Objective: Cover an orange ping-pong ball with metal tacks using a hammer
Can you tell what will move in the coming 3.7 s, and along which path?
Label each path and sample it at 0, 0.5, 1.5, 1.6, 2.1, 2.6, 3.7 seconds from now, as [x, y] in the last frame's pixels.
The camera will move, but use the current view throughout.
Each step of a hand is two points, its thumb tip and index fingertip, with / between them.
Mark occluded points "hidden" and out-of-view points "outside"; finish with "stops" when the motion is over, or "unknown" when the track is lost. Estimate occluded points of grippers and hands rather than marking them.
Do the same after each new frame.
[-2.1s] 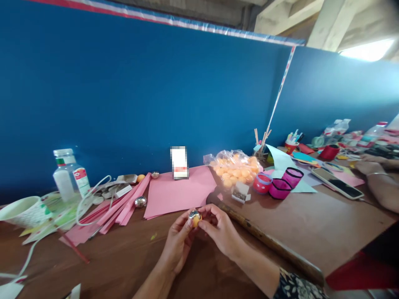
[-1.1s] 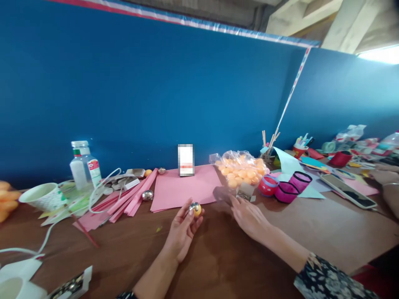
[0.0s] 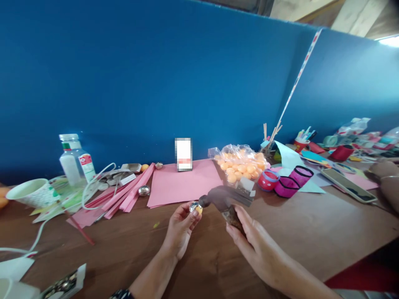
orange ping-pong ball partly covered with tacks: [196, 208] [197, 207] [198, 208] [197, 210] [191, 204] [187, 205] hidden
left hand: [197, 212]/[194, 205] [196, 210]/[193, 200] [195, 210]/[192, 198] [196, 211]/[193, 199] [189, 205]/[186, 198] [187, 205]/[187, 200] [211, 223]/[207, 208]
right hand: [232, 227]/[226, 208] [234, 227]/[227, 209] [235, 227]/[232, 207] [234, 229]/[229, 209] [241, 227]/[233, 209] [235, 219]/[228, 209] [150, 171]/[153, 166]

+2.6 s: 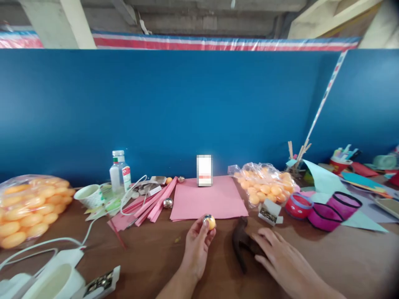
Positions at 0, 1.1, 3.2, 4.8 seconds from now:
orange ping-pong ball partly covered with tacks: [209, 222] hidden [230, 239] [230, 237]
claw hammer with wooden handle: [249, 243] hidden [259, 250] [259, 250]
left hand: [209, 222]/[209, 217] [234, 245]/[229, 228] [234, 242]/[229, 230] [232, 241]/[230, 229]
right hand: [261, 246]/[252, 233] [175, 183]/[177, 179] unknown

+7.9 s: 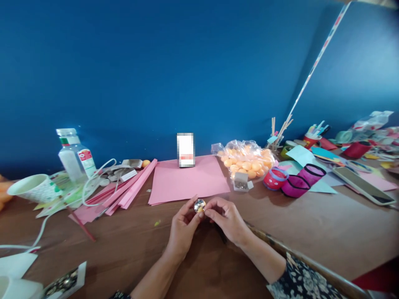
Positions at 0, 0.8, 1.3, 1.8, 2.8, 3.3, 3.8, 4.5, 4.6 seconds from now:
right hand: [206, 210]/[206, 211] [207, 209]/[207, 212] [207, 210]/[208, 213] [207, 210]/[207, 214] [207, 211]/[209, 213] [208, 205]/[210, 208] [205, 208]/[206, 205] [240, 190]/[236, 189] [248, 183]/[245, 187]

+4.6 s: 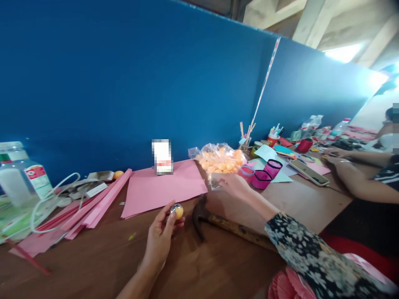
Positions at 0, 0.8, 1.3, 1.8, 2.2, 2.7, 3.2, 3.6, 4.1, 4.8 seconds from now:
right hand: [221, 182]/[219, 185] [220, 181]/[220, 183] [193, 199]/[194, 201] [187, 204]/[186, 205] [185, 208]/[184, 210] [185, 210]/[183, 213] stops

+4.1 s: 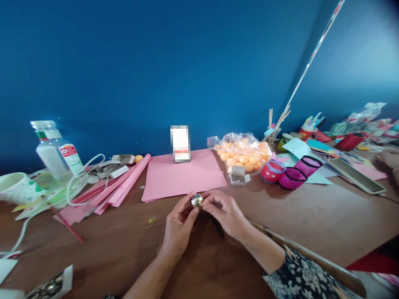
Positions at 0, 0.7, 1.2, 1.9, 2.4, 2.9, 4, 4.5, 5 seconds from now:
left hand: [198, 208]/[193, 191] [199, 210]/[196, 194] [200, 210]/[196, 194] [195, 206]/[193, 193] [193, 205]/[193, 193] [194, 206]/[193, 191] [188, 201]/[194, 195] [190, 202]/[190, 196] [191, 203]/[190, 196]
right hand: [205, 205]/[204, 208] [205, 206]/[205, 208] [204, 206]/[206, 206] [206, 206]/[199, 201] [206, 208]/[197, 199] [205, 210]/[199, 198] [203, 210]/[200, 195] unknown

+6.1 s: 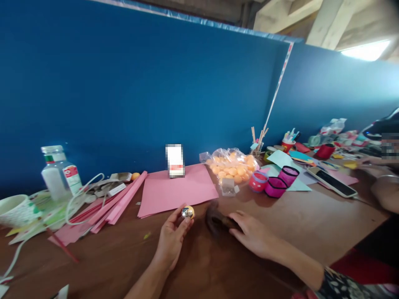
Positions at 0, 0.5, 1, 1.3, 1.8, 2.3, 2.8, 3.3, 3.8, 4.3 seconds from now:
claw hammer with wooden handle: [224, 221] [223, 223] [218, 222] [221, 220] [220, 219] [217, 221] [218, 219] [220, 220] [214, 220] [215, 218]
left hand: [189, 217]/[185, 203] [192, 220]/[186, 203] [194, 222]/[189, 204] [194, 222]/[188, 203] [186, 218]/[184, 202] [189, 219]/[187, 204] [186, 216]/[189, 209] [182, 214]/[185, 209] [183, 214]/[187, 211] [184, 214]/[184, 204]
right hand: [233, 228]/[228, 222] [226, 237]/[224, 240] [219, 234]/[218, 238] [220, 234]/[219, 239] [221, 231]/[219, 235] [218, 231]/[217, 237] [218, 231]/[217, 236] [218, 231]/[215, 234] [216, 231]/[214, 236] [217, 229]/[216, 236]

